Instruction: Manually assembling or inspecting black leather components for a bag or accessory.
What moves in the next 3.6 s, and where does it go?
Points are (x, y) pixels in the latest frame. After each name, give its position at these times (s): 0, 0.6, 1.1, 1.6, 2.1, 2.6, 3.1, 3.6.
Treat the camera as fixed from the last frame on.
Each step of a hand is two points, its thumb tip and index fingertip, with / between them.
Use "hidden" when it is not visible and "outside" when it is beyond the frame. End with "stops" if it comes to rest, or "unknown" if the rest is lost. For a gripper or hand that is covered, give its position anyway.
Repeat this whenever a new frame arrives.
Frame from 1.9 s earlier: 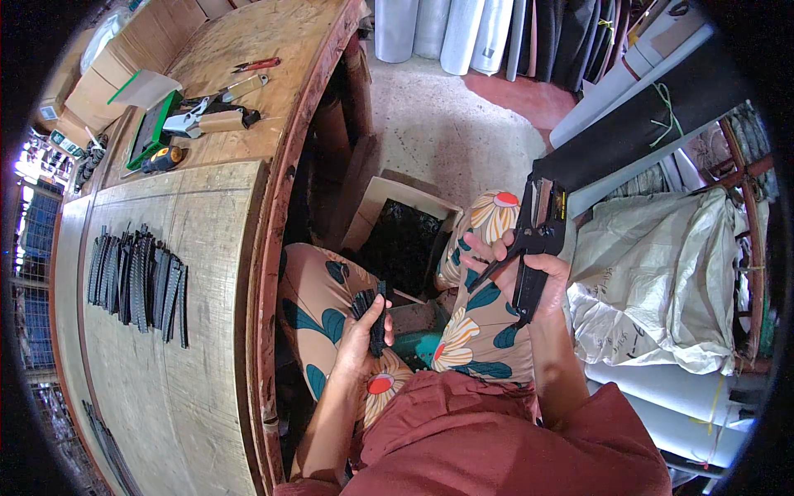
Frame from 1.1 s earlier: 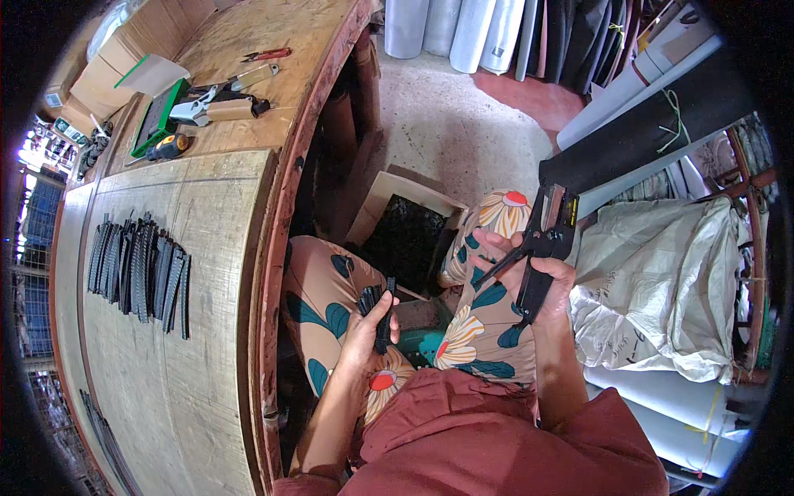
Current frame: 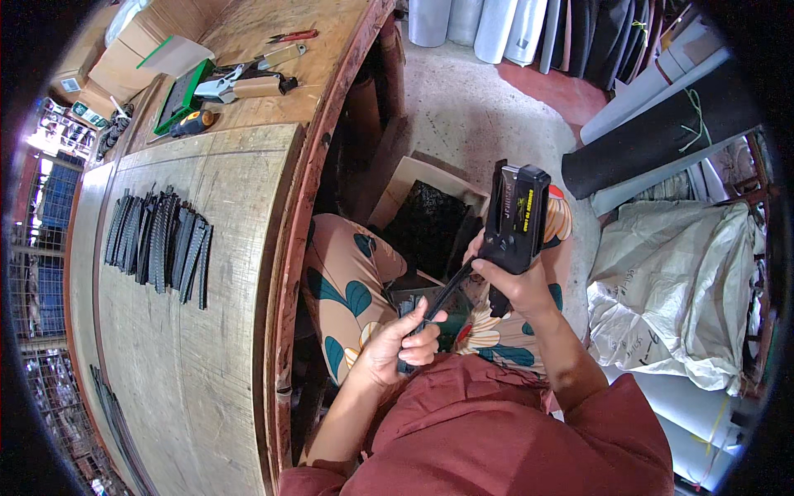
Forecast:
black plier stapler: (514, 226) (505, 252) (508, 283) (502, 278) (492, 257) (476, 243) (481, 245) (476, 300)
bundle of black leather strips: (409, 337) (387, 292) (386, 266) (389, 267) (397, 275) (399, 281) (402, 287) (368, 295)
black stitched leather strip: (444, 295) (437, 268) (442, 270) (442, 268) (444, 260) (443, 261) (444, 263) (413, 274)
left hand: (417, 300)/(436, 319) (419, 282)/(428, 279) (427, 257)/(427, 261) (430, 260)/(428, 265) (437, 267)/(436, 272) (435, 272)/(435, 271) (437, 277)/(435, 272) (405, 288)/(401, 281)
right hand: (474, 265)/(477, 245) (465, 286)/(468, 267) (455, 298)/(459, 278) (458, 297)/(463, 275) (453, 283)/(463, 264) (452, 279)/(458, 253) (452, 282)/(458, 256) (511, 315)/(500, 275)

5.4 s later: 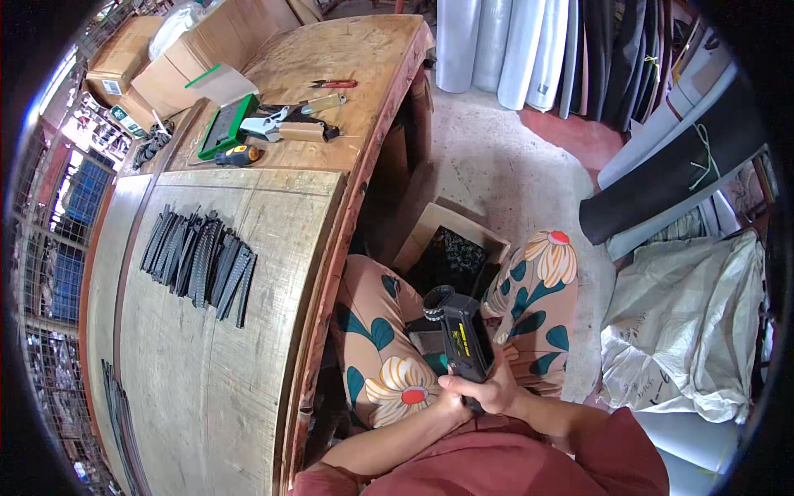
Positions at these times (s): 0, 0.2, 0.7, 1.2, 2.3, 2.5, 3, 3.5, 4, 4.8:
black plier stapler: (466, 341) (470, 332) (470, 331) (498, 327) (512, 278) (519, 268) (503, 261) (514, 311) (497, 318) (495, 295)
bundle of black leather strips: hidden (418, 330) (406, 298) (404, 289) (419, 333) (412, 344) (443, 371) (396, 309) (406, 311) (414, 325)
black stitched leather strip: (437, 301) (435, 287) (437, 285) hidden hidden hidden hidden hidden hidden hidden
black stitched leather strip: hidden hidden hidden hidden (468, 337) (474, 332) (478, 332) (445, 323) (456, 314) (462, 313)
left hand: (450, 329)/(457, 334) (436, 319)/(445, 325) (415, 284)/(447, 271) (427, 272)/(426, 272) (439, 330)/(444, 324) (439, 342)/(441, 345) (463, 371)/(467, 358) (439, 314)/(436, 313) (445, 314)/(445, 316) (455, 320)/(453, 317)
right hand: (442, 386)/(444, 369) (447, 373)/(449, 361) (461, 369)/(458, 357) (481, 364)/(481, 355) (482, 313)/(486, 301) (487, 309)/(489, 291) (478, 303)/(479, 292) (471, 338)/(476, 306) (467, 345)/(470, 316) (470, 329)/(477, 310)

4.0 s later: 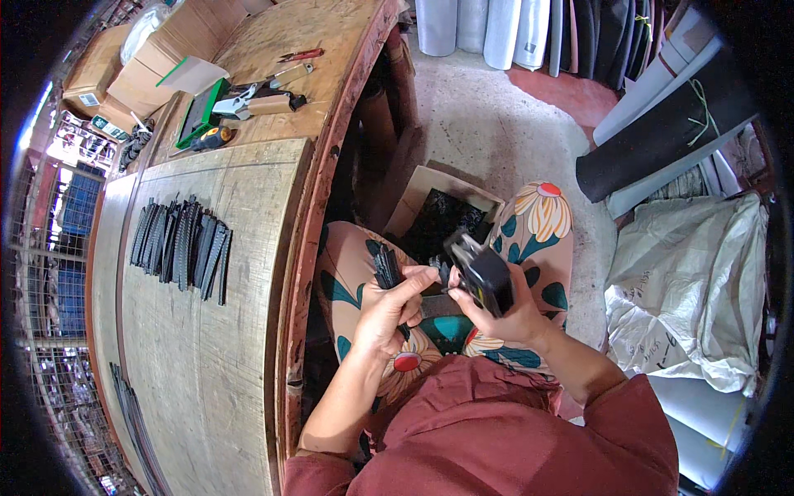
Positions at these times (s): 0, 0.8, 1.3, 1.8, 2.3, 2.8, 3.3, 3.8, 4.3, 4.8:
black plier stapler: (484, 274) (481, 249) (480, 256) (477, 304) (475, 302) (470, 304) (457, 293) (464, 285) (489, 281) (503, 234)
bundle of black leather strips: (387, 272) (397, 287) (393, 285) (384, 300) (393, 302) (409, 299) (396, 280) (381, 256) (391, 254) (424, 298)
black stitched leather strip: (440, 272) (447, 270) (439, 271) (427, 285) (431, 279) (428, 267) (412, 248) (421, 237) hidden hidden
left hand: (428, 272)/(430, 275) (439, 279)/(438, 276) (433, 278)/(432, 274) (418, 297)/(416, 292) (419, 298)/(416, 289) (427, 287)/(446, 304) (441, 297)/(456, 303) (405, 241)/(417, 220) (407, 234)/(411, 228) (454, 293)/(462, 293)
right hand: (454, 305)/(455, 274) (456, 287)/(463, 267) (460, 294)/(467, 272) (513, 315)/(505, 279) (507, 309)/(507, 278) (448, 355)/(448, 333) (440, 340)/(438, 324) (453, 330)/(453, 317) (472, 324)/(470, 315) (470, 276)/(471, 260)

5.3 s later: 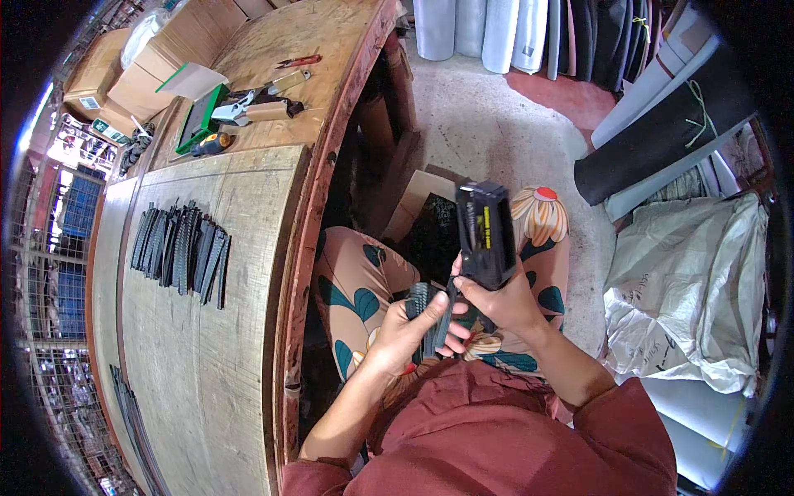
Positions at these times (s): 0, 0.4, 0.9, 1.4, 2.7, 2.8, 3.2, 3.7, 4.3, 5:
black plier stapler: (486, 238) (524, 226) (516, 270) (501, 285) (478, 293) (478, 300) (473, 304) (474, 305) (463, 313) (457, 285)
bundle of black leather strips: (419, 308) (415, 319) (377, 282) (389, 274) (374, 288) (379, 291) (395, 298) (396, 297) (385, 279) (373, 258)
black stitched leather strip: (447, 310) (449, 287) (429, 269) (439, 271) (415, 273) (419, 276) (427, 279) (429, 279) (423, 267) (417, 241)
left hand: (443, 297)/(460, 310) (419, 312)/(436, 327) (417, 271)/(421, 271) (433, 273)/(432, 277) (409, 286)/(405, 280) (411, 291)/(407, 284) (417, 297)/(412, 289) (419, 294)/(413, 286) (460, 323)/(476, 313) (397, 248)/(411, 225)
right hand: (458, 283)/(458, 264) (475, 259)/(480, 242) (466, 298)/(471, 274) (455, 302)/(456, 277) (503, 314)/(500, 274) (508, 316)/(503, 278) (509, 315)/(504, 281) (507, 314)/(503, 282) (429, 364)/(429, 335) (447, 329)/(446, 321)

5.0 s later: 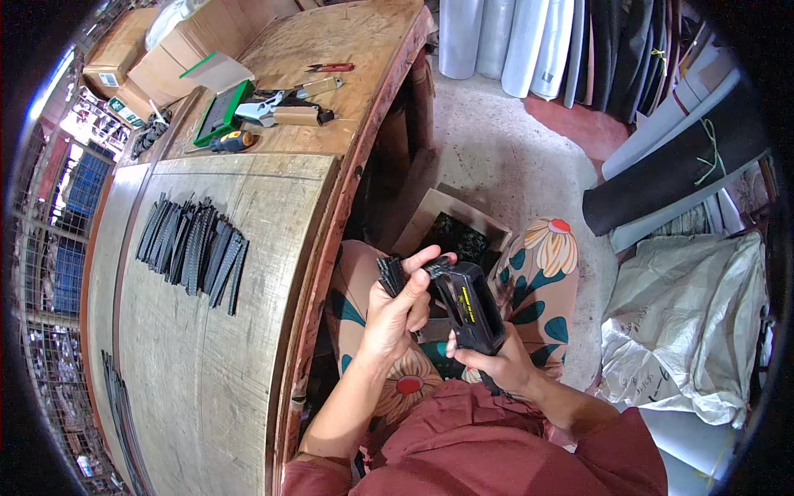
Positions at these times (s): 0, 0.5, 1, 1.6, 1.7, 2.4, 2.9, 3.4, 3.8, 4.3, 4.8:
black plier stapler: (470, 310) (501, 309) (504, 269) (534, 252) (532, 252) (518, 300) (510, 323) (502, 286) (504, 285) (490, 301) (478, 338)
bundle of black leather strips: (392, 278) (409, 279) (438, 331) (425, 334) (431, 344) (386, 297) (394, 293) (401, 297) (402, 302) (389, 299) (390, 321)
black stitched leather strip: hidden hidden (453, 324) (464, 316) (461, 318) (442, 299) (450, 303) (453, 290) (456, 292) (438, 298) (434, 315)
left hand: (418, 271)/(431, 248) (423, 262)/(428, 254) (460, 325)/(474, 327) (433, 322)/(453, 338) (436, 329)/(457, 346) (425, 292)/(428, 291) (439, 289)/(439, 297) (445, 297)/(446, 294) (447, 300)/(447, 295) (432, 308)/(428, 302) (423, 329)/(421, 322)
right hand: (457, 352)/(457, 344) (480, 347)/(477, 339) (477, 307)/(478, 297) (490, 286)/(494, 269) (488, 286)/(493, 269) (476, 324)/(479, 304) (466, 344)/(466, 309) (461, 309)/(472, 292) (462, 308)/(475, 290) (471, 331)/(480, 303) (512, 355)/(510, 319)

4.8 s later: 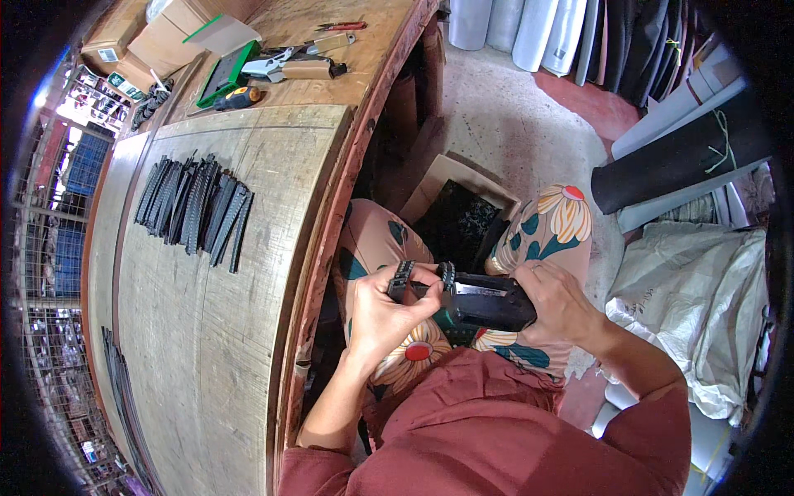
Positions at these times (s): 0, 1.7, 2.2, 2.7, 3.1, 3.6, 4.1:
black plier stapler: (490, 303) (482, 275) (487, 275) (522, 263) (527, 224) (551, 211) (551, 220)
bundle of black leather strips: (401, 280) (420, 277) (411, 227) (447, 246) (454, 273) (445, 298) (423, 281)
black stitched leather strip: (447, 275) (444, 226) (456, 219) hidden hidden hidden hidden
black stitched leather strip: hidden hidden hidden hidden (475, 280) (480, 275) (469, 256)
left hand: (435, 289)/(433, 282) (432, 263)/(448, 268) (441, 217)/(455, 202) (454, 240)/(461, 227) (472, 280)/(479, 272) (454, 279)/(465, 303) (445, 286)/(458, 282)
right hand: (524, 321)/(523, 283) (459, 319)/(459, 313) (469, 315)/(472, 310) (497, 294)/(497, 289) (493, 261)/(496, 247) (505, 246)/(509, 226) (502, 250)/(509, 231)

